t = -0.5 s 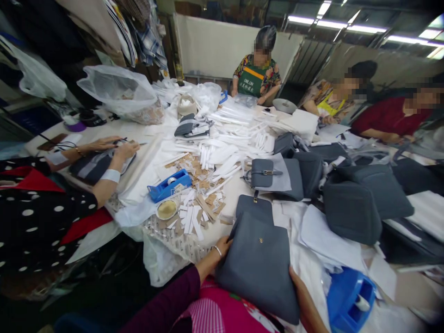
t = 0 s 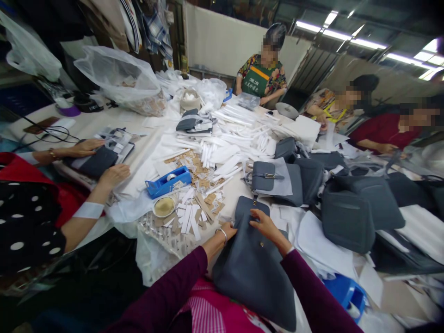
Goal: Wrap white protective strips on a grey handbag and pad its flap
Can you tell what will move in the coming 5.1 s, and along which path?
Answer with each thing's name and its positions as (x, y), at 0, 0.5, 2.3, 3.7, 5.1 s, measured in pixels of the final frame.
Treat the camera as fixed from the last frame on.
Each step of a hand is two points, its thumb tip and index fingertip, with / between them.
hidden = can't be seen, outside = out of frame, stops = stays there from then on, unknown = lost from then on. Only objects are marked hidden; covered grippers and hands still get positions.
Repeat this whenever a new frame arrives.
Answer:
grey handbag: (253, 264) (252, 262) (259, 255) (255, 253) (261, 245)
left hand: (242, 230)/(241, 230) (238, 226)/(236, 223) (242, 218)/(246, 217) (238, 218)/(241, 218) (257, 235)/(262, 226)
right hand: (253, 223)/(251, 213) (246, 221)/(249, 215) (284, 231)/(284, 232) (248, 218)/(248, 216) (269, 235)/(267, 223)

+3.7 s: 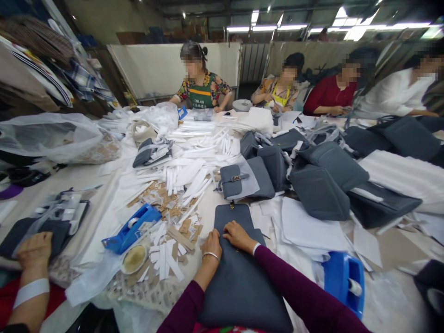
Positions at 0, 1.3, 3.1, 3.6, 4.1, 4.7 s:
grey handbag: (239, 273) (242, 263) stops
left hand: (214, 240)/(218, 237) (239, 250)/(242, 237) unknown
right hand: (224, 235)/(225, 232) (247, 246)/(243, 233) (141, 267)/(131, 269) (152, 281)/(157, 289) unknown

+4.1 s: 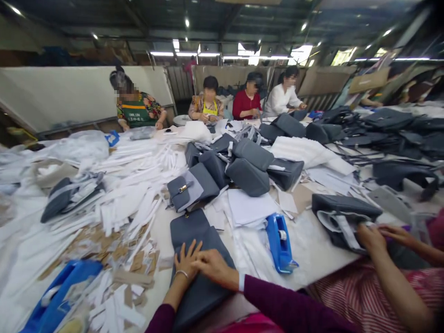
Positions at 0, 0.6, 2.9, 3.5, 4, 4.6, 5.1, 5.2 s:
white translucent padding sheet: (253, 206) (252, 206) (200, 251) (196, 252) (192, 257) stops

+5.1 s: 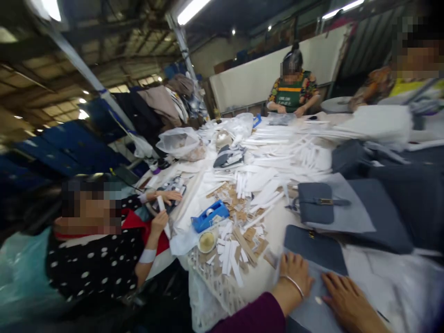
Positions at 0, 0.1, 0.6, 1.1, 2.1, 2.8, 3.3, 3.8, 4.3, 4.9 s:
white protective strip: hidden hidden hidden hidden hidden hidden hidden (258, 222) (301, 254) (332, 227)
left hand: (314, 279)/(304, 264) (313, 279)/(303, 264) (318, 280)/(303, 264) (315, 273)/(304, 262) (298, 254)/(296, 254) (322, 277)/(316, 267) (322, 282)/(319, 269) (321, 281)/(314, 261) (322, 282)/(313, 265) (322, 280)/(312, 267)
right hand: (324, 293)/(320, 280) (324, 292)/(319, 279) (324, 291)/(321, 278) (326, 295)/(324, 272) (332, 284)/(323, 272) (331, 285)/(322, 273) (286, 233)/(281, 231) (275, 225)/(270, 223) (325, 266)/(316, 263) (334, 225)/(331, 224)

